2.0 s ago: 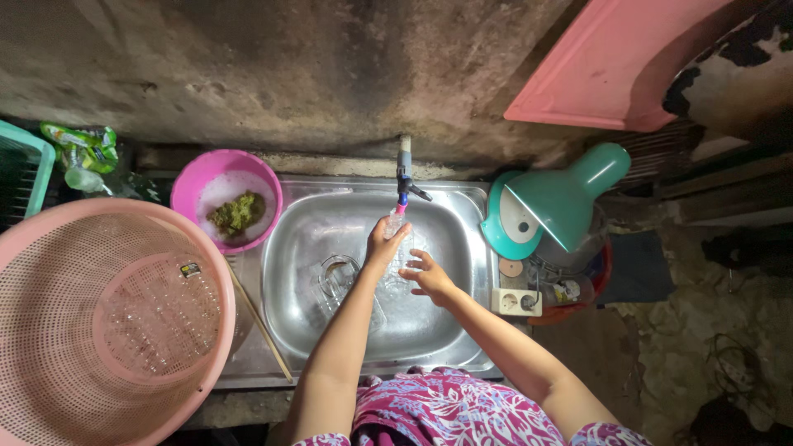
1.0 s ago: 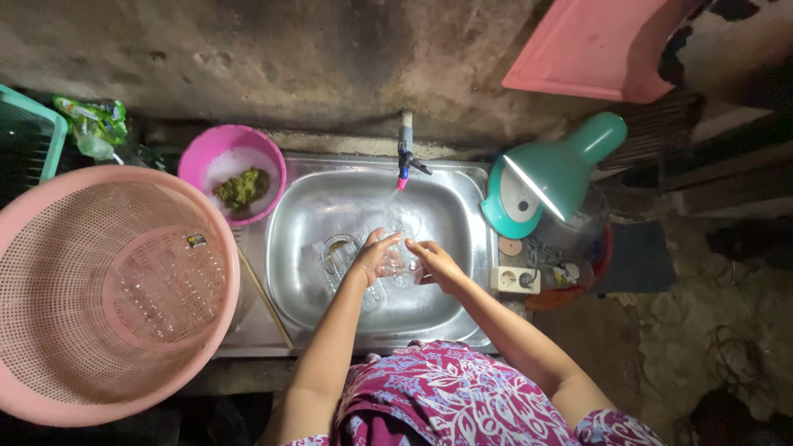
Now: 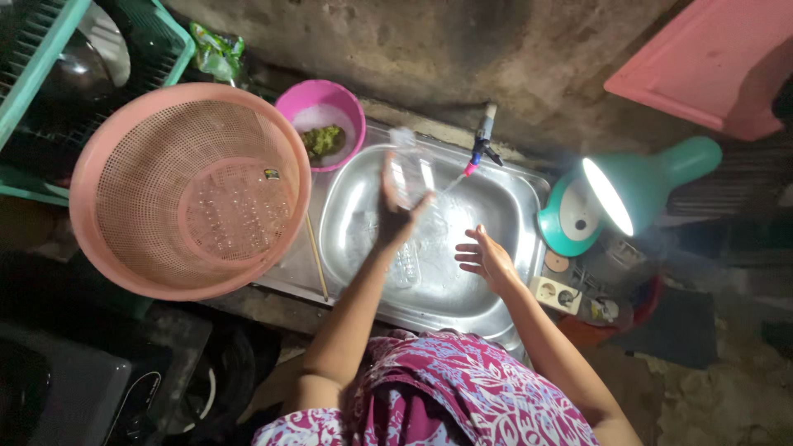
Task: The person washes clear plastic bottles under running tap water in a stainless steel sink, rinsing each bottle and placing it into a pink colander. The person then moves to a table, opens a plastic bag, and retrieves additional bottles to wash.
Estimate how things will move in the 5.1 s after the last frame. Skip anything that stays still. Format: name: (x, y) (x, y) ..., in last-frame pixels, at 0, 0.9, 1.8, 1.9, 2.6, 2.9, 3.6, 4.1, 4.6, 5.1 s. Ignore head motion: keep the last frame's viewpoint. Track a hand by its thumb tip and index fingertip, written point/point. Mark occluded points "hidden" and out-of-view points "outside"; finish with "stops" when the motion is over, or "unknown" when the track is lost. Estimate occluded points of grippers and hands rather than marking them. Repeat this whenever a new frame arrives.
clear plastic bottle: (411, 180) (245, 212) stops
clear plastic bottle: (401, 258) (401, 258) (439, 225) (445, 216) (457, 204) (436, 197) (470, 213) (465, 231) (457, 211) (440, 228)
left hand: (429, 198)/(389, 157) (354, 186)/(329, 165) (435, 238)/(431, 201) (441, 230)/(435, 193) (450, 182)/(447, 189) (427, 170)/(432, 182) (444, 168)/(461, 188) (464, 185)/(461, 185) (475, 186)/(465, 182) (442, 197)/(446, 200)
right hand: (481, 226)/(465, 233) (473, 222)/(459, 230) (476, 220)/(469, 226) (473, 210)/(469, 215) (455, 201)/(473, 189) (438, 180)/(457, 168) (469, 213)/(493, 201) (491, 236)/(488, 241) (445, 214)/(469, 193) (453, 200)/(456, 205)

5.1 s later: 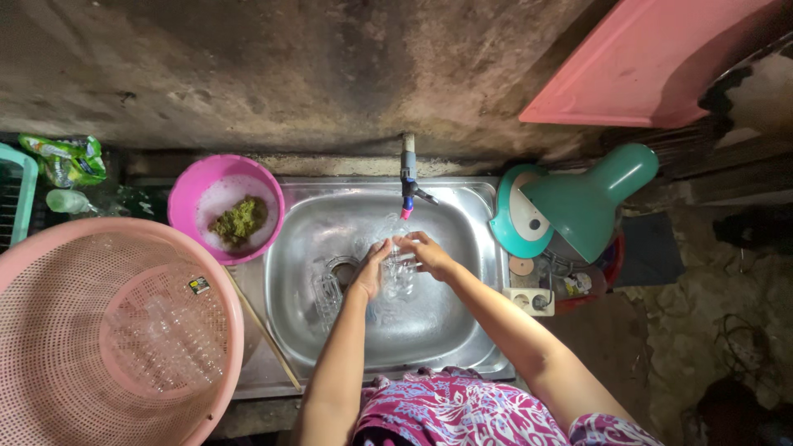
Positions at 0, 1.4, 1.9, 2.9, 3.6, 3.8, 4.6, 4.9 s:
clear plastic bottle: (398, 265) (420, 255) (410, 254) (372, 229) (409, 253) (411, 259) (406, 252) (403, 261)
left hand: (389, 241)/(394, 238) (412, 218)/(407, 219) (415, 228)/(401, 215) (352, 219)/(359, 222) (414, 263)/(399, 249) (419, 267)/(396, 243) (417, 262)/(393, 236) (415, 261)/(389, 245)
right hand: (400, 241)/(406, 238) (443, 266)/(434, 270) (419, 279)/(426, 258) (384, 219)/(402, 205) (420, 287)/(430, 269) (418, 288)/(426, 267) (414, 286)/(422, 263) (410, 289)/(423, 270)

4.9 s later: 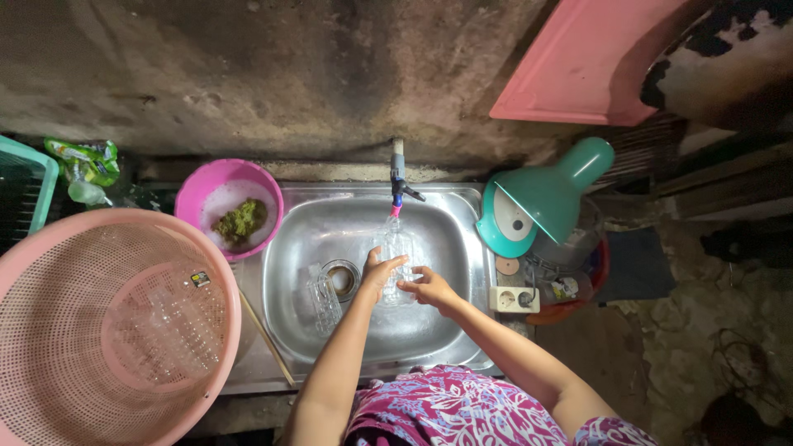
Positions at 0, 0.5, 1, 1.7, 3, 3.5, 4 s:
clear plastic bottle: (394, 261) (393, 270) (376, 267) (366, 246) (175, 307) stops
clear plastic bottle: (325, 301) (325, 301) (325, 301) (325, 301) (325, 301) (327, 284) (356, 270)
left hand: (406, 259)/(381, 247) (380, 247)/(396, 253) (357, 249)/(368, 255) (379, 266)/(353, 245) (193, 281)/(164, 286) (344, 279)/(307, 259) (367, 250)/(371, 260)
right hand: (400, 284)/(413, 269) (405, 258)/(403, 256) (414, 249)/(401, 256) (393, 238)/(382, 240) (397, 240)/(388, 246) (406, 232)/(399, 231) (414, 234)/(410, 233)

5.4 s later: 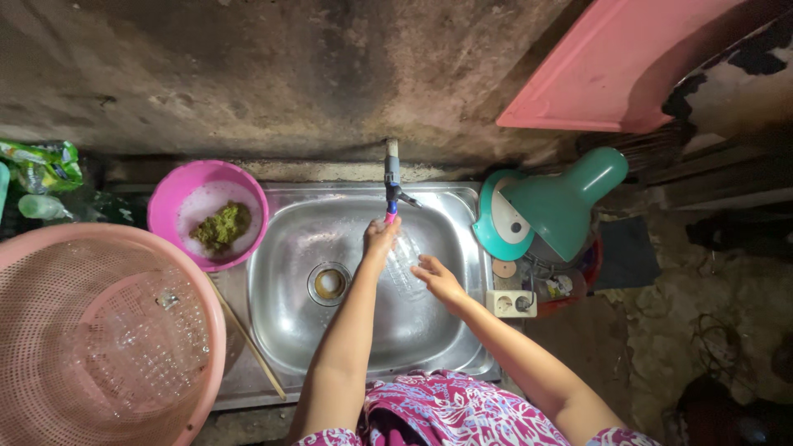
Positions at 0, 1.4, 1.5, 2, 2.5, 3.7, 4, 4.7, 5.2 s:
clear plastic bottle: (403, 264) (397, 265) (387, 257) (355, 238) (401, 248) (373, 232) (381, 249) stops
left hand: (399, 218)/(393, 222) (380, 233)/(368, 228) (365, 227)/(362, 232) (324, 224)/(333, 234) (368, 214)/(384, 222) (389, 239)/(355, 228) (401, 262)/(366, 239) (403, 266)/(378, 239) (395, 267)/(376, 243)
right hand: (415, 271)/(423, 256) (389, 261)/(404, 244) (387, 254)/(402, 239) (368, 224)/(377, 210) (426, 234)/(417, 247) (385, 226)/(388, 217) (379, 241)/(386, 222) (381, 243)/(384, 225) (387, 237)/(388, 220)

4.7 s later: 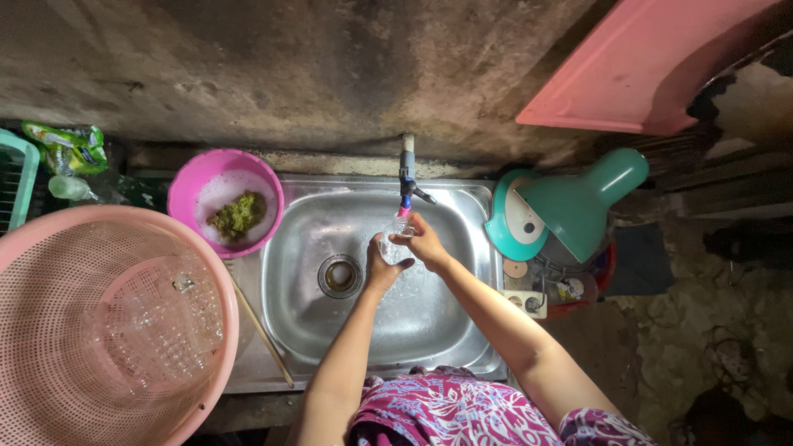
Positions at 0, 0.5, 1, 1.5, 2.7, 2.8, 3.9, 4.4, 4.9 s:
clear plastic bottle: (395, 245) (393, 249) (389, 233) (379, 227) (401, 249) (401, 249) (405, 268) stops
left hand: (414, 262)/(390, 234) (406, 263)/(387, 238) (377, 217)/(386, 226) (360, 206)/(379, 215) (411, 254)/(390, 230) (411, 254)/(391, 232) (394, 243)/(396, 249) (388, 246)/(396, 252) (389, 248)/(398, 254)
right hand: (393, 238)/(397, 220) (399, 232)/(400, 215) (392, 245)/(402, 216) (382, 226)/(399, 205) (409, 263)/(413, 230) (410, 262)/(413, 229) (407, 245)/(410, 240) (407, 241)/(409, 247) (408, 242)/(411, 248)

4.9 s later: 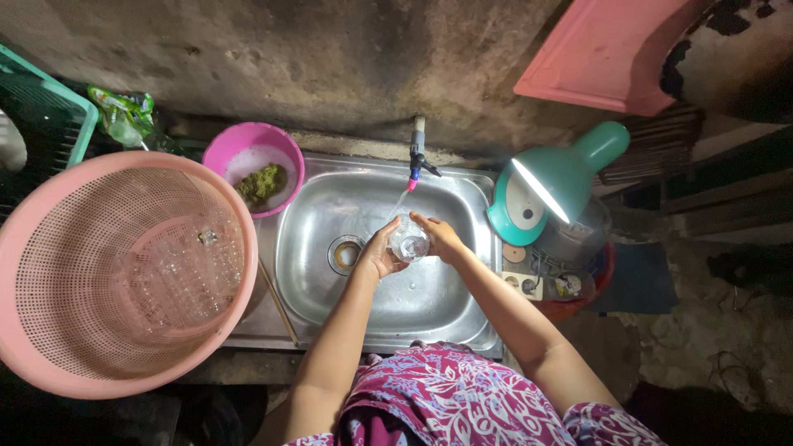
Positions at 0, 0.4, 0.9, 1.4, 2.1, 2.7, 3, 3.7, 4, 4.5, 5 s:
clear plastic bottle: (409, 238) (410, 238) (408, 233) (407, 218) (404, 225) (402, 228) (405, 234) (408, 246) (408, 245) (407, 243) (391, 232)
left hand: (397, 217)/(404, 229) (397, 218)/(405, 232) (398, 212)/(407, 222) (399, 200)/(405, 207) (397, 204)/(403, 211) (391, 207)/(399, 217) (390, 213)/(392, 225) (393, 219)/(396, 231) (392, 220)/(395, 230) (388, 232)/(403, 231) (408, 266)/(376, 232)
right hand: (414, 214)/(416, 225) (415, 215)/(417, 226) (418, 205)/(422, 211) (437, 172)/(441, 171) (439, 166)/(442, 160) (426, 191)/(434, 185) (396, 255)/(411, 211) (403, 268)/(411, 225) (402, 271)/(412, 229) (408, 289)/(412, 255) (402, 307)/(421, 271)

